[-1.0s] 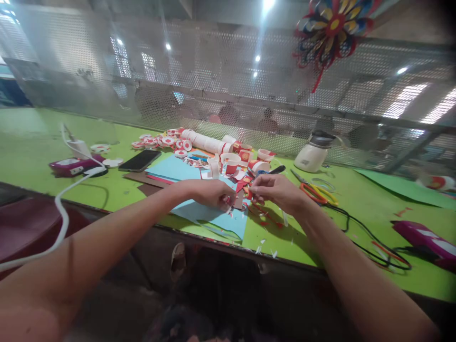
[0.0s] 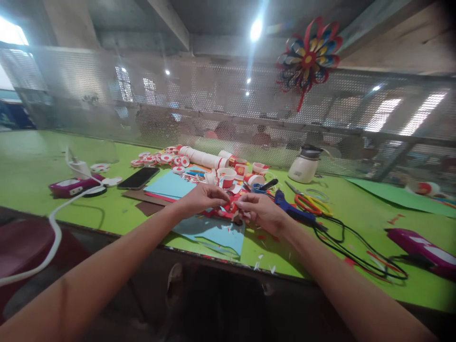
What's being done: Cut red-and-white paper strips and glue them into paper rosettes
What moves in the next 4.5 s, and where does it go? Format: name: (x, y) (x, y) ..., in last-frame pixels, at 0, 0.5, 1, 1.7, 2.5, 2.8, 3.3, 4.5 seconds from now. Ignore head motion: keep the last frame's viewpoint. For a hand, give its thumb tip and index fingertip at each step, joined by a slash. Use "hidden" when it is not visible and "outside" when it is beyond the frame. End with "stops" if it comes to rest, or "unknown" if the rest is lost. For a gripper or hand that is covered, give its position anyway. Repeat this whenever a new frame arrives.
stack of colored paper sheets: (170, 187) (170, 187) (170, 187) (195, 198) stops
left hand: (229, 204)/(230, 201) (233, 204)/(232, 204) (228, 202)/(229, 198) (193, 188)/(195, 188) (194, 185)/(202, 183) (195, 192)/(204, 191) (198, 184)/(213, 174) (199, 185)/(204, 187)
right hand: (237, 204)/(240, 206) (231, 204)/(237, 209) (234, 196)/(240, 210) (235, 202)/(240, 215) (243, 196)/(243, 203) (225, 206)/(220, 194) (237, 177)/(235, 184) unknown

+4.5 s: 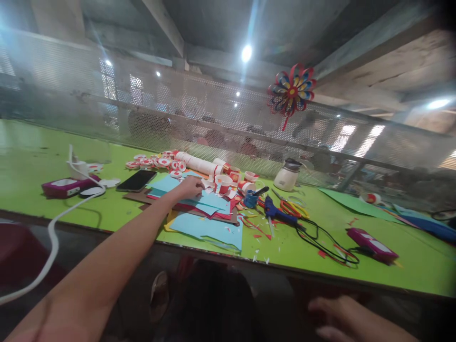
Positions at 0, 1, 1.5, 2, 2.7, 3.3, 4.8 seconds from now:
small red paper piece: hidden (226, 199) (225, 208) (199, 193) hidden hidden hidden

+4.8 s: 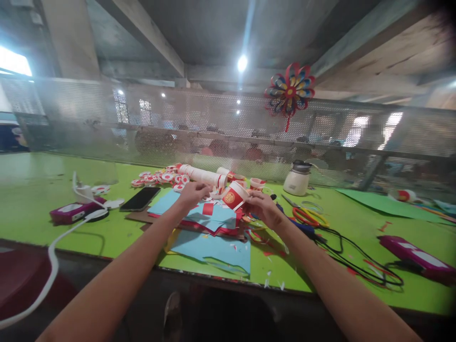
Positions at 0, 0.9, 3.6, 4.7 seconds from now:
red and yellow scissors: (305, 215) (305, 215) hidden (282, 243)
red and white paper cup: (234, 196) (242, 190) (229, 189) (240, 194)
stack of colored paper sheets: (199, 213) (182, 209) stops
left hand: (212, 188)/(211, 194) (241, 193)/(236, 191) (226, 189)/(225, 189) (238, 192)/(232, 195)

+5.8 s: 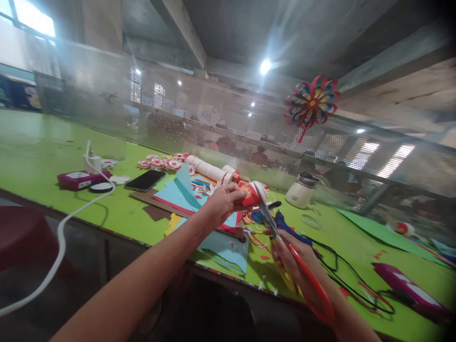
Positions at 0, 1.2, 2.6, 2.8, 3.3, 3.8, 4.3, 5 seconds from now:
red and yellow scissors: (283, 249) (284, 250) (286, 253) (286, 254) (285, 253) (284, 253) (291, 252) (301, 259)
red and white paper cup: (253, 195) (251, 194) (255, 200) (254, 200) (254, 199) (254, 198) (262, 244) (262, 244)
left hand: (250, 193)/(242, 194) (250, 194)/(240, 195) (255, 200)/(242, 200) (255, 200)/(242, 200) (256, 200)/(244, 200) (255, 200)/(247, 199) (253, 197)/(243, 197) (253, 195)/(248, 194)
right hand: (273, 239)/(263, 235) (273, 240)/(264, 243) (276, 243)/(265, 243) (276, 243)/(265, 243) (274, 243)/(265, 244) (272, 242)/(267, 251) (277, 241)/(271, 244) (293, 252)/(279, 260)

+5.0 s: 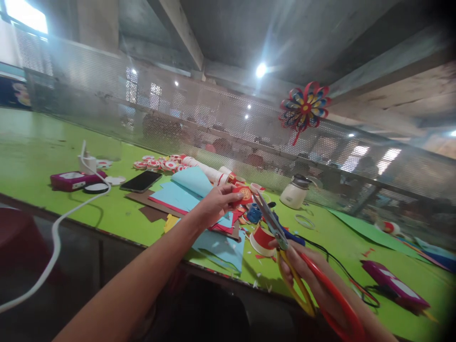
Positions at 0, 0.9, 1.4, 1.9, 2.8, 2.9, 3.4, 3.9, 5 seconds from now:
red and yellow scissors: (293, 256) (300, 281) (298, 285) (297, 283) (295, 282) stops
red cup cutout with gold emblem: (243, 196) (248, 214) (248, 216) (247, 214) (247, 214) stops
left hand: (248, 196)/(244, 195) (249, 208)/(248, 208) (250, 209)/(247, 211) (248, 207)/(246, 210) (247, 206)/(244, 209) (247, 206)/(244, 210) (248, 207)/(245, 210) (247, 206)/(246, 208) (246, 204)/(244, 205)
right hand: (285, 249)/(273, 258) (285, 274)/(273, 270) (281, 278)/(269, 271) (279, 275)/(268, 268) (278, 273)/(269, 270) (277, 272)/(268, 271) (277, 272)/(268, 273) stops

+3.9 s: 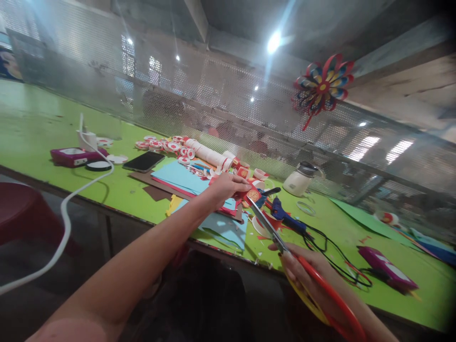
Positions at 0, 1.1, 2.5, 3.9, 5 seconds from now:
red and yellow scissors: (294, 261) (295, 262) (293, 259) (294, 260) (304, 263)
red cup cutout with gold emblem: (252, 196) (253, 194) (257, 191) (259, 189) (263, 190)
right hand: (280, 251)/(269, 252) (281, 249)/(269, 252) (283, 248)/(269, 251) (287, 248)/(270, 247) (309, 259)/(286, 257)

